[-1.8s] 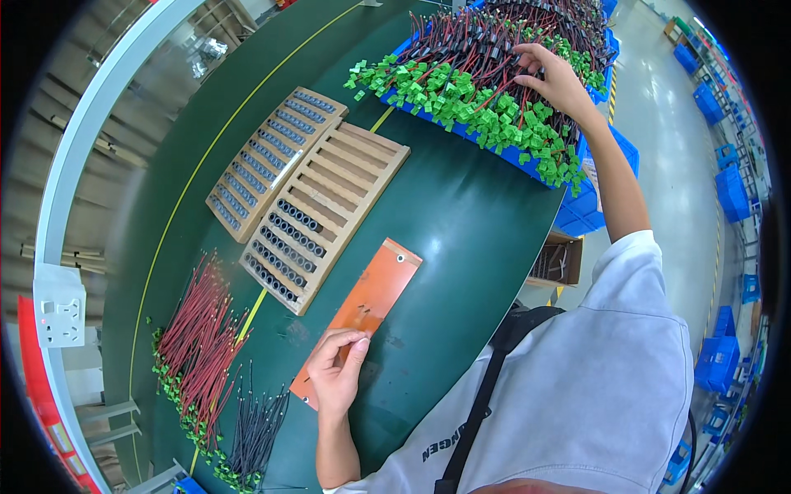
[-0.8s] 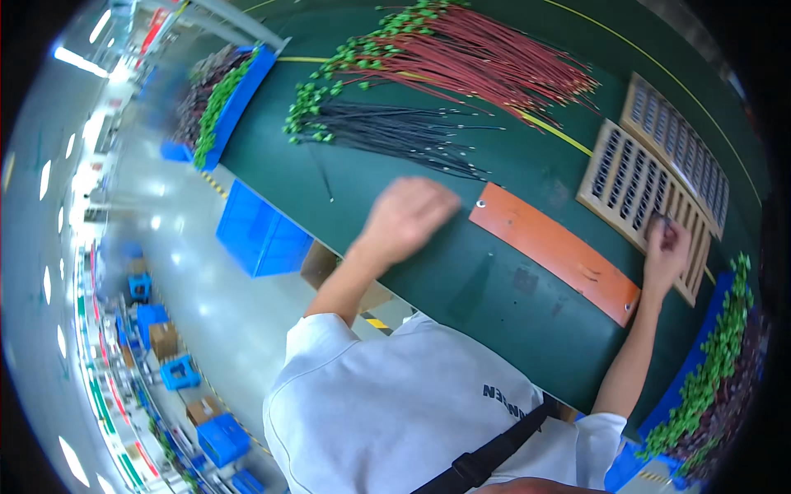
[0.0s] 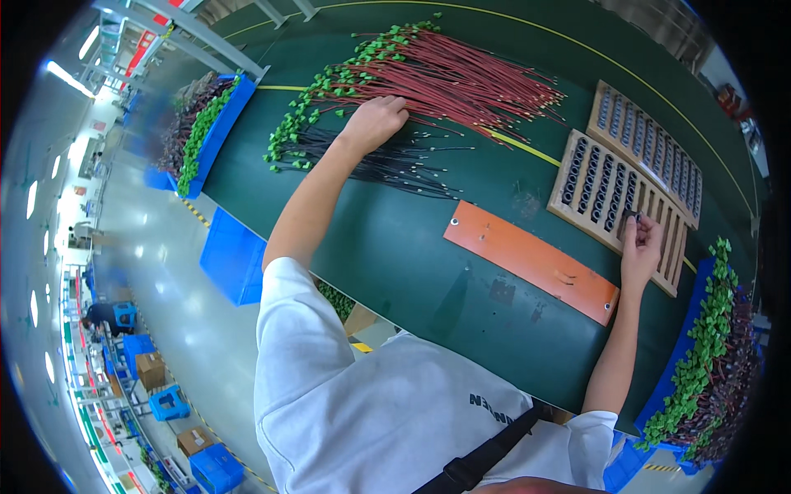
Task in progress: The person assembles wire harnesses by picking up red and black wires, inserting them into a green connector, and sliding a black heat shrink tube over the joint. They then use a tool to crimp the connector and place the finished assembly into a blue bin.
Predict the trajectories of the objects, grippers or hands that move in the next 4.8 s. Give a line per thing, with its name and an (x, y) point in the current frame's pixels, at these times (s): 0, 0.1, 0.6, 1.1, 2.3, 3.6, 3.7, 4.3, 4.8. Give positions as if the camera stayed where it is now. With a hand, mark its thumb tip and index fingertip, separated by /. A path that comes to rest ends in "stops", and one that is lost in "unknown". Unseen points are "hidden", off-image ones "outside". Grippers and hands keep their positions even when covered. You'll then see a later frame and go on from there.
red and black wire pair with green connectors: hidden hidden (255, 68) (517, 211) (531, 238) (575, 288) (568, 285) (551, 262) (554, 260)
black cylindrical sleeve: (634, 216) (633, 216) (635, 216) (640, 229) (601, 259) (526, 266) (521, 264) (520, 248) (520, 245)
left hand: (394, 121)/(401, 114) (394, 116)/(395, 113) (246, 57)/(246, 53) (522, 215)/(524, 217) (556, 255)/(568, 241) (492, 255)/(501, 253) (488, 254)/(499, 250) (475, 225)/(483, 215) (480, 255)/(486, 234)
right hand: (632, 218)/(638, 216) (632, 218)/(638, 218) (633, 219)/(638, 217) (645, 233)/(639, 216) (600, 265)/(608, 244) (534, 270)/(516, 259) (533, 267)/(516, 256) (535, 246)/(514, 237) (536, 243)/(517, 235)

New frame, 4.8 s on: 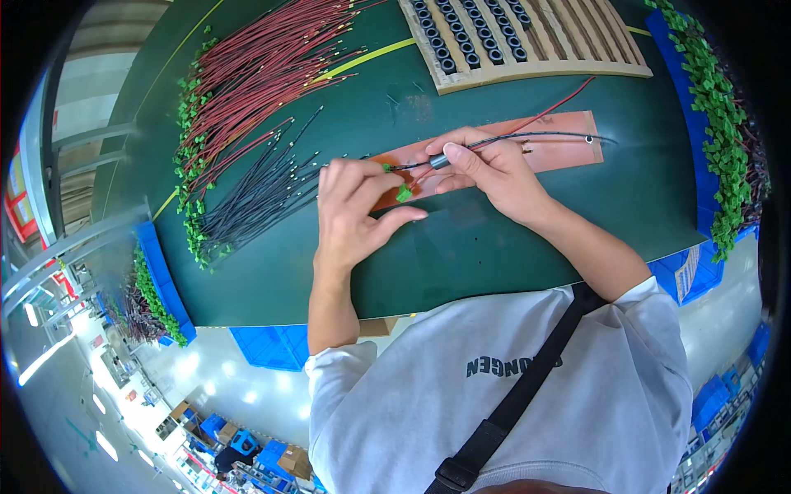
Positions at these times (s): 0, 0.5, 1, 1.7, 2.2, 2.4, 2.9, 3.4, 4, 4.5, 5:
red and black wire pair with green connectors: (488, 142) (484, 158) (483, 160) (462, 144) (407, 174) (419, 180) (374, 166) (402, 141) (396, 148) (399, 150) (414, 141)
black cylindrical sleeve: (439, 161) (429, 174) (429, 176) hidden hidden hidden (428, 176) (444, 165) (441, 165) stops
left hand: (412, 201)/(397, 179) (382, 188)/(381, 174) (382, 190)/(374, 158) (413, 210)/(430, 195) (388, 189)/(395, 152) (400, 198)/(405, 166) (277, 187)/(272, 168) (402, 188)/(391, 180) (391, 185)/(378, 181) (404, 193)/(393, 189) (432, 177)/(431, 177)
right hand: (451, 145)/(427, 152) (439, 168)/(419, 168) (438, 172)/(420, 171) (423, 172)/(418, 167) (424, 184)/(430, 180) (426, 183)/(425, 178) (429, 178)/(431, 173) (430, 141)/(438, 156) (428, 139)/(439, 156) (429, 139)/(439, 156) (442, 145)/(433, 151)

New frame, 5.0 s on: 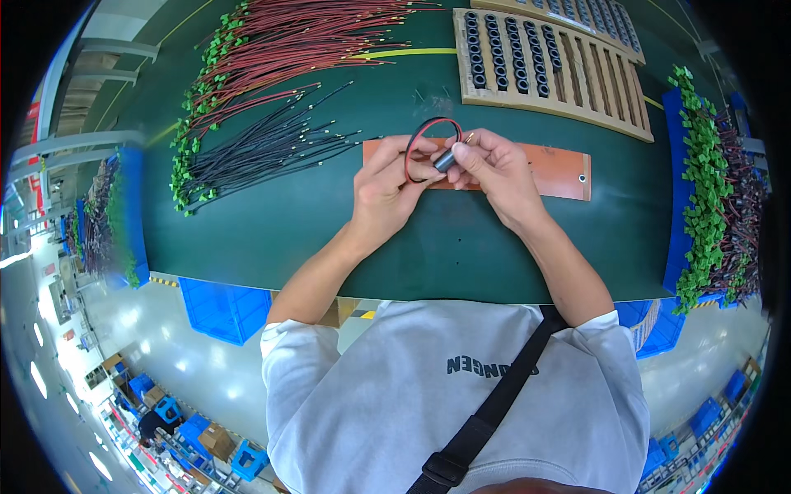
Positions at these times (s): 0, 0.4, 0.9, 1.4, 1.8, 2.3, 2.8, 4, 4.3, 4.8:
red and black wire pair with green connectors: (430, 136) (453, 166) (496, 155) (493, 166) (493, 167) (467, 168) (474, 166) (498, 167) (500, 164) (527, 173)
black cylindrical sleeve: (445, 161) (456, 159) hidden hidden hidden (460, 166) (461, 165) (510, 167) stops
left hand: (435, 173)/(437, 171) (448, 174)/(458, 141) (502, 160)/(504, 163) (487, 164)/(492, 168) (490, 166)/(493, 172) (451, 146)/(453, 130) (456, 172)/(457, 149) (507, 172)/(512, 151) (517, 166)/(525, 146) (550, 173)/(545, 177)
right hand: (454, 146)/(444, 150) (494, 154)/(489, 146) (550, 151)/(544, 147) (540, 149)/(534, 161) (540, 150)/(537, 158) (548, 175)/(559, 183) (544, 171)/(554, 179) (551, 170)/(561, 178) (573, 167)/(582, 183) (569, 172)/(576, 187)

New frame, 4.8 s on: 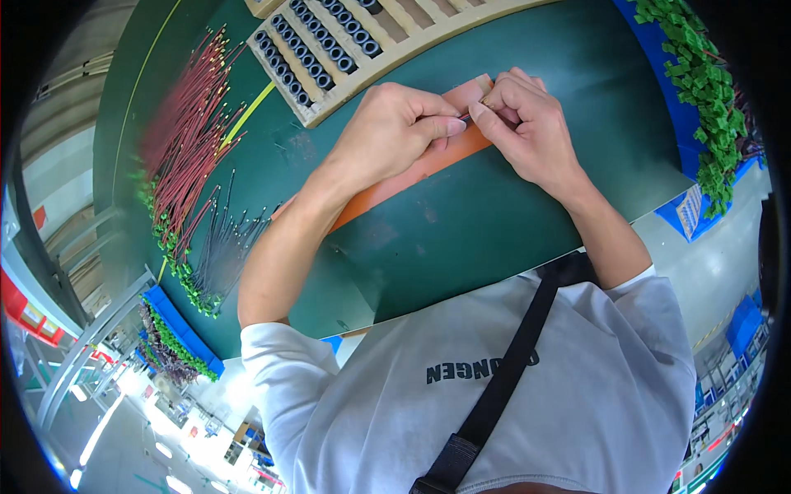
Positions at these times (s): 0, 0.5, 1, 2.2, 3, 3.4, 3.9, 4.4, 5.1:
red and black wire pair with green connectors: (426, 142) (403, 148) (404, 149) (400, 154) (399, 156) (394, 166) (386, 163) (378, 161) (367, 156)
black cylindrical sleeve: (397, 153) (397, 153) (396, 152) (385, 162) (389, 162) (384, 171) (386, 164) (378, 163) (362, 162)
left hand: (457, 121)/(458, 127) (420, 105)/(422, 105) (401, 163)/(399, 136) (396, 175)/(403, 144) (410, 166)/(399, 144) (400, 183)/(399, 154) (401, 173)/(395, 143) (386, 164)/(386, 126) (373, 169)/(366, 135)
right hand: (475, 107)/(498, 118) (466, 93)/(481, 96) (466, 95)/(493, 104) (463, 105)/(484, 110) (462, 96)/(496, 114) (456, 102)/(473, 111) (444, 80)/(429, 103) (466, 63)/(431, 102) (426, 85)/(433, 26)

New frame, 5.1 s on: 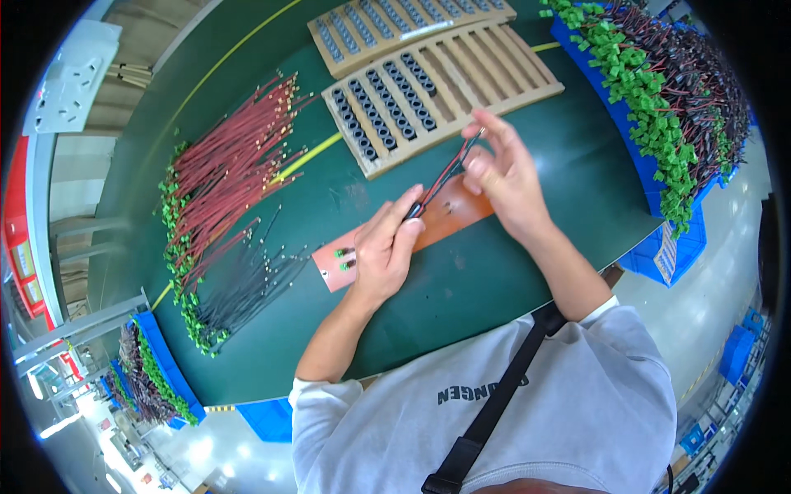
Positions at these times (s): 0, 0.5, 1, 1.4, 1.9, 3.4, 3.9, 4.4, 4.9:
red and black wire pair with green connectors: (418, 207) (415, 220) (412, 218) (442, 228) (509, 214) (683, 119) (677, 110) (677, 110) hidden
black cylindrical sleeve: (414, 211) (408, 223) (410, 225) (450, 239) (540, 207) (693, 121) (691, 114) (691, 114) hidden
left hand: (418, 220)/(417, 191) (411, 228)/(412, 195) (393, 231)/(387, 233) (437, 253)/(438, 256) (462, 270)/(467, 270) (480, 280)/(484, 274) (480, 280)/(484, 274) (481, 280)/(485, 274) (487, 280)/(491, 272)
right hand: (474, 155)/(475, 115) (466, 175)/(434, 185) (487, 179)/(448, 185) (463, 195)/(442, 213) (550, 184)/(524, 195) (692, 132)/(697, 121) (685, 154)/(689, 147) (691, 147)/(696, 144) (585, 143)/(584, 136)

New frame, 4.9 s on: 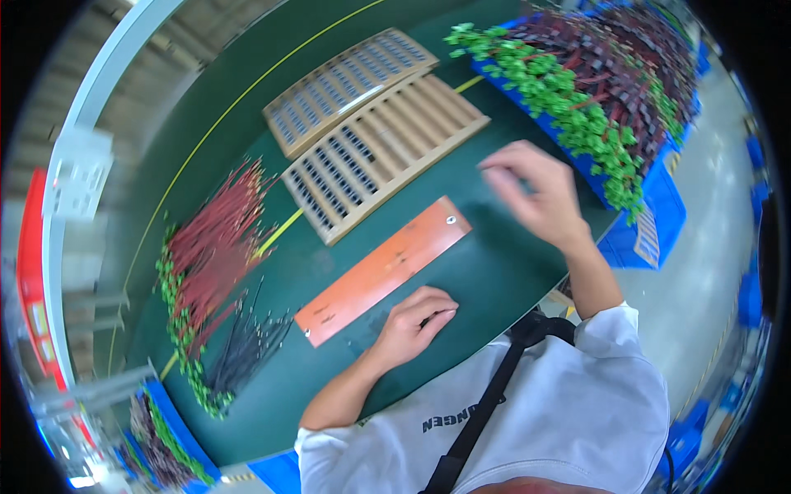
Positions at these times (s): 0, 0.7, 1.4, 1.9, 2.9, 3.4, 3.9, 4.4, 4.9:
red and black wire pair with green connectors: hidden hidden (217, 335) (204, 342) (360, 283) (374, 274) (366, 262) stops
black cylindrical sleeve: hidden (391, 119) (388, 123) (384, 125) (405, 181) (407, 197) (401, 198) (392, 213) (391, 220)
left hand: (450, 315)/(453, 308) (249, 352)/(246, 344) (222, 343)/(219, 337) (191, 364)/(186, 359) (357, 290)/(359, 279) (385, 269)/(398, 263) (373, 259)/(381, 252) (371, 263)/(379, 259) (375, 266)/(381, 262)
right hand: (501, 167)/(499, 161) (393, 118)/(394, 114) (390, 123)/(391, 119) (388, 124)/(388, 120) (411, 171)/(390, 170) (400, 203)/(392, 193) (405, 190)/(387, 187) (389, 215)/(376, 209) (388, 226)/(372, 217)

